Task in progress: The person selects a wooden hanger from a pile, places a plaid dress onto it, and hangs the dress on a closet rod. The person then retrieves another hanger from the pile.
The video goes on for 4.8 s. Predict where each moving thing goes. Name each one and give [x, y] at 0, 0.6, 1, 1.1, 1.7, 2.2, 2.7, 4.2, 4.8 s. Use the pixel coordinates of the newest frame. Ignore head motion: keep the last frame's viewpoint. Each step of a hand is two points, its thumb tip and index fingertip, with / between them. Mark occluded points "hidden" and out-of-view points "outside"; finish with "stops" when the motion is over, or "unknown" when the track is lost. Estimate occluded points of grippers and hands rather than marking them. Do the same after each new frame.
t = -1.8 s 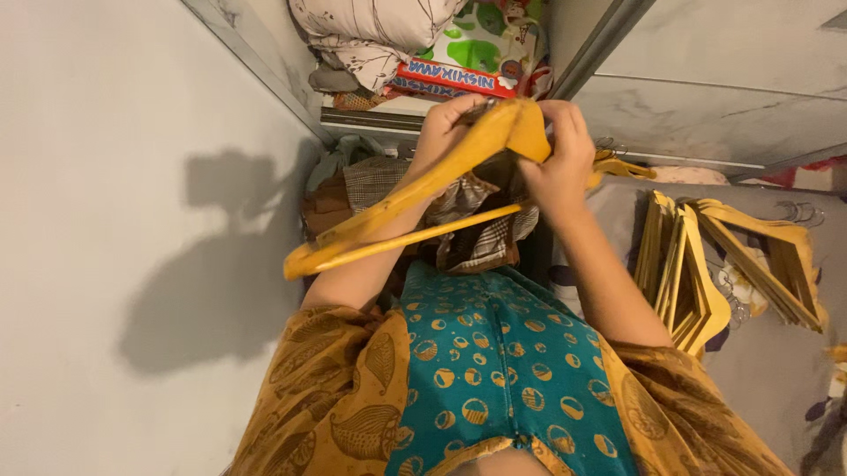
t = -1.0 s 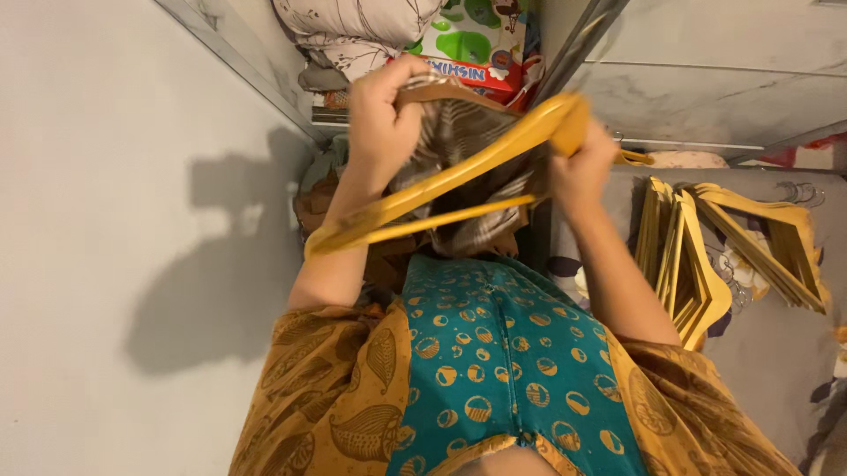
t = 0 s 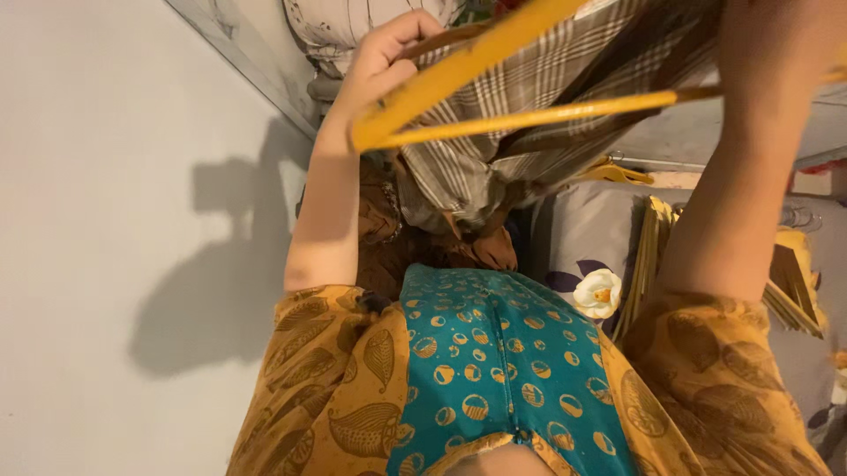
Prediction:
yellow wooden hanger: [543, 20] [592, 20] [594, 20] [593, 17] [573, 30] [567, 99] [715, 46] [564, 79] [559, 48]
brown plaid dress: [510, 139] [522, 154] [518, 153] [517, 156] [505, 167] [489, 163] [490, 175] [509, 177] [508, 166]
left hand: [421, 65]/[443, 58] [409, 54]/[422, 52] [428, 93]/[453, 76] [423, 85]/[449, 59] [455, 75]/[453, 81] [468, 66]/[465, 65] [491, 71]/[480, 71] [470, 120]/[492, 103] [363, 90]/[452, 114]
right hand: [726, 16]/outside [674, 45]/[685, 13] [669, 46]/[680, 20] [664, 46]/[674, 22] [610, 70]/[616, 44] [662, 31]/[637, 56] [631, 44]/[603, 71] [603, 53]/[605, 49] [609, 47]/[621, 44]

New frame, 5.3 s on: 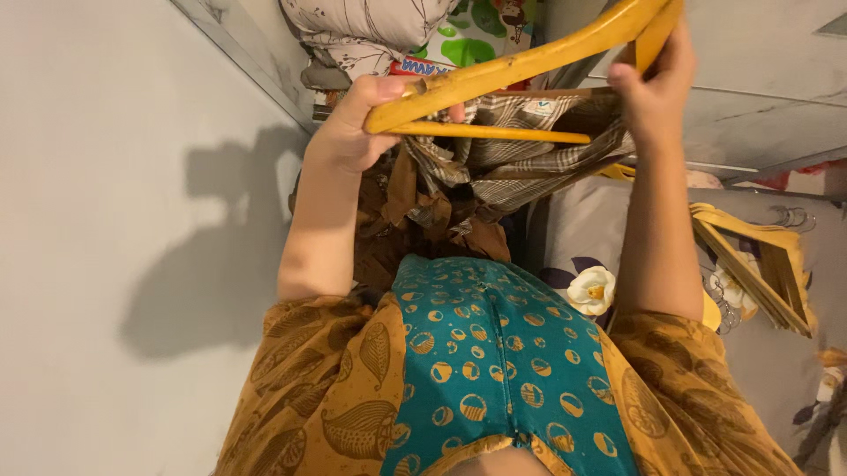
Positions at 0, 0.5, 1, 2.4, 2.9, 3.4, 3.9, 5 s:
yellow wooden hanger: [582, 46] [625, 62] [641, 63] [633, 38] [661, 15] [651, 52] [646, 82] [667, 62]
brown plaid dress: [510, 161] [512, 165] [508, 161] [501, 133] [499, 136] [492, 154] [491, 176] [503, 159]
left hand: [396, 82]/[452, 105] [405, 122]/[445, 107] [416, 121]/[419, 56] [480, 110]/[474, 69] [418, 28]/[409, 17] [416, 65]/[436, 64] [425, 116]/[426, 107] [394, 21]/[389, 9]
right hand: [621, 64]/[643, 22] [679, 75]/[654, 74] [689, 79]/[687, 68] [630, 68]/[655, 59] [671, 37]/[686, 35] [652, 63]/[673, 64] [654, 102]/[678, 88] [683, 85]/[718, 93]

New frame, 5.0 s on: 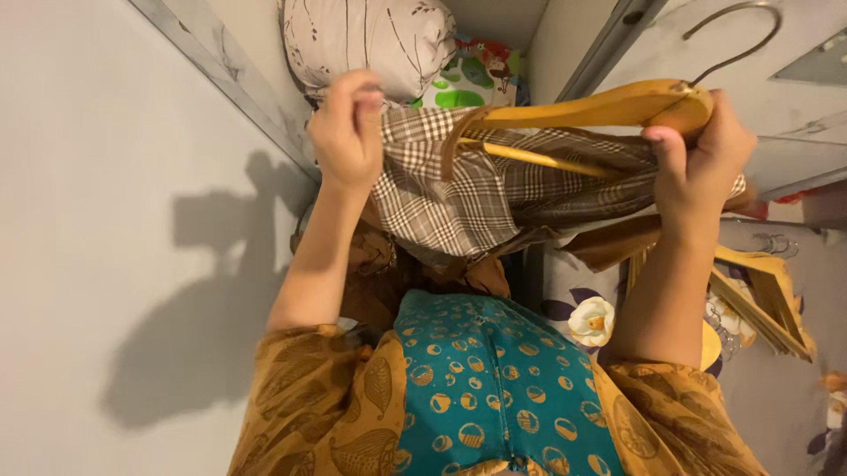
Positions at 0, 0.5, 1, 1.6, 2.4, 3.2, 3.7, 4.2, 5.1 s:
yellow wooden hanger: [629, 106] [566, 110] [499, 99] [469, 80] [520, 63] [584, 28] outside [571, 28] [556, 70]
brown plaid dress: [490, 198] [491, 209] [490, 203] [483, 201] [490, 201] [493, 163] [502, 156] [477, 180] [480, 204]
left hand: [383, 88]/[378, 78] [446, 132]/[449, 113] [450, 137]/[422, 104] [424, 123]/[393, 93] [448, 114]/[418, 70] [499, 168]/[489, 158] [498, 208]/[499, 189] [434, 248]/[435, 232] [482, 250]/[470, 188]
right hand: [645, 125]/[679, 129] [571, 129]/[605, 115] [529, 135]/[567, 100] [606, 141]/[629, 121] [565, 123]/[602, 110] [615, 81]/[651, 77] [632, 29]/[654, 36] [593, 89]/[598, 107] [566, 115]/[557, 134]

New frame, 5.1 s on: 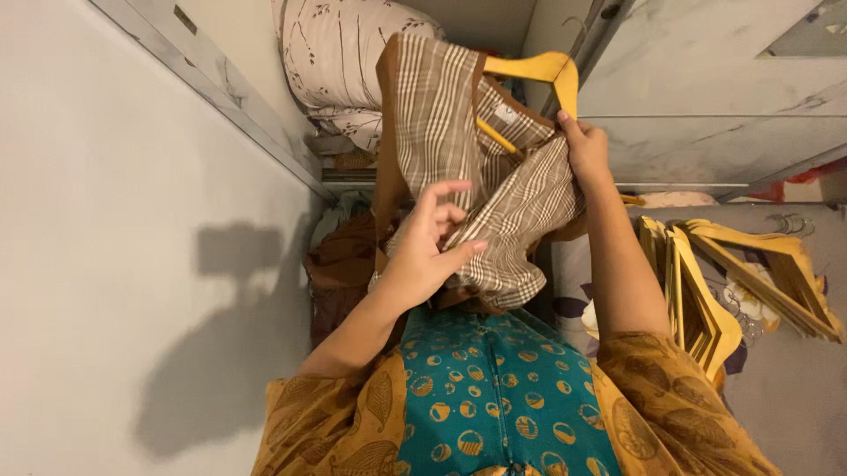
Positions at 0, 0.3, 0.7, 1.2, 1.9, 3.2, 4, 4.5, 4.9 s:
yellow wooden hanger: [549, 71] [522, 103] [501, 126] hidden hidden hidden hidden hidden hidden
brown plaid dress: [483, 205] [494, 213] [498, 222] [494, 252] [492, 263] stops
left hand: [485, 245]/[469, 185] [494, 229]/[474, 180] [499, 218]/[481, 168] [493, 216]/[471, 144] [491, 220]/[471, 175] [496, 220]/[469, 210] [497, 217]/[469, 209] stops
right hand: [563, 114]/[555, 133] [539, 136]/[539, 157] [517, 155]/[515, 168] [503, 159]/[499, 153] [496, 214]/[489, 199] [503, 214]/[499, 200] [504, 202]/[506, 195] [508, 197]/[514, 196] [502, 193]/[508, 192]

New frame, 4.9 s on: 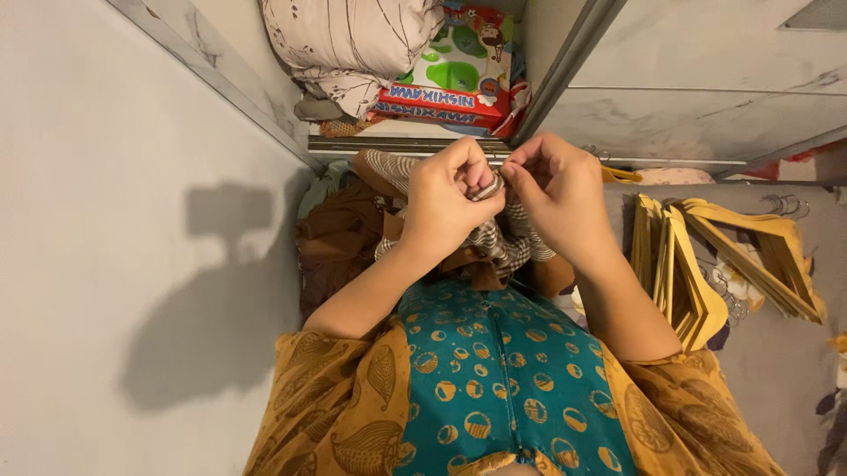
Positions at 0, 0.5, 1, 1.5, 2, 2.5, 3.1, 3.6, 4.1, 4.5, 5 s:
yellow wooden hanger: hidden hidden hidden hidden [457, 178] [451, 179] [463, 176] [474, 173] [476, 175] [474, 192] [475, 188]
brown plaid dress: [492, 242] [491, 242] [486, 230] [489, 250] [487, 252] [487, 252] [485, 226] [487, 244] [505, 251] [508, 258] [505, 263]
left hand: [503, 189]/[472, 183] [500, 192]/[472, 183] [499, 182]/[475, 180] [491, 193]/[475, 205] [489, 189]/[476, 203] [487, 188]/[473, 202] [485, 191]/[454, 193] [490, 190]/[475, 194] [503, 213]/[488, 218] [500, 223]/[478, 233] [504, 223]/[490, 228]
right hand: [507, 167]/[515, 165] [501, 165]/[508, 165] [509, 158]/[513, 156] [488, 179]/[491, 181] [482, 180]/[484, 178] [478, 180]/[478, 177] [501, 188]/[491, 181] [484, 193]/[486, 186] [489, 210]/[486, 204] [496, 225]/[486, 217] [502, 228]/[488, 223]

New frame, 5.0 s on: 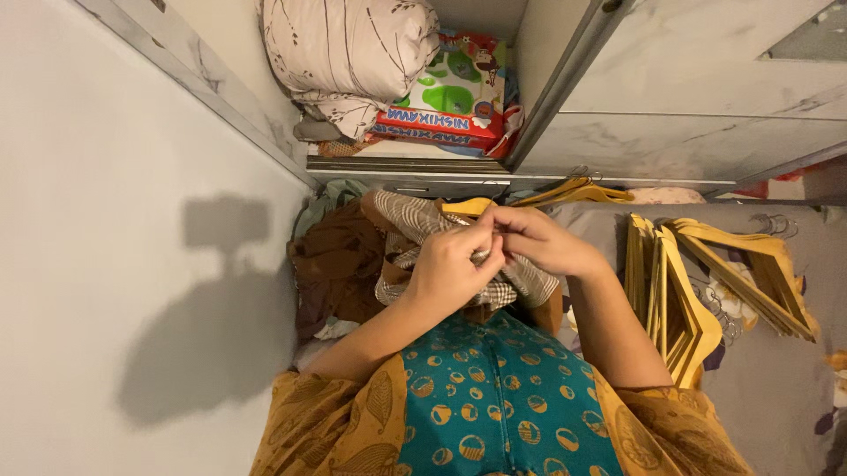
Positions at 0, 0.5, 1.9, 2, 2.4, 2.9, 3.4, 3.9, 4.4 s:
yellow wooden hanger: [472, 208] [464, 204] [459, 210] [459, 208] [452, 203] [452, 206] [451, 209] [480, 184] [536, 95]
brown plaid dress: [503, 280] [495, 284] [490, 281] [490, 281] [495, 270] [458, 225] [465, 248] [460, 248] [486, 205]
left hand: [501, 242]/[487, 246] [495, 239]/[479, 248] [483, 237]/[463, 248] [482, 237]/[462, 249] [485, 241]/[466, 256] [502, 278]/[473, 288] [495, 285]/[462, 298] [504, 312]/[470, 306] [446, 199]/[426, 169]
right hand: [500, 246]/[485, 241] [484, 247]/[474, 235] [477, 240]/[471, 239] [481, 235]/[477, 236] [478, 214]/[479, 211] [498, 159]/[500, 157] [482, 191]/[483, 201] [493, 203]/[500, 201] [559, 120]/[575, 102]

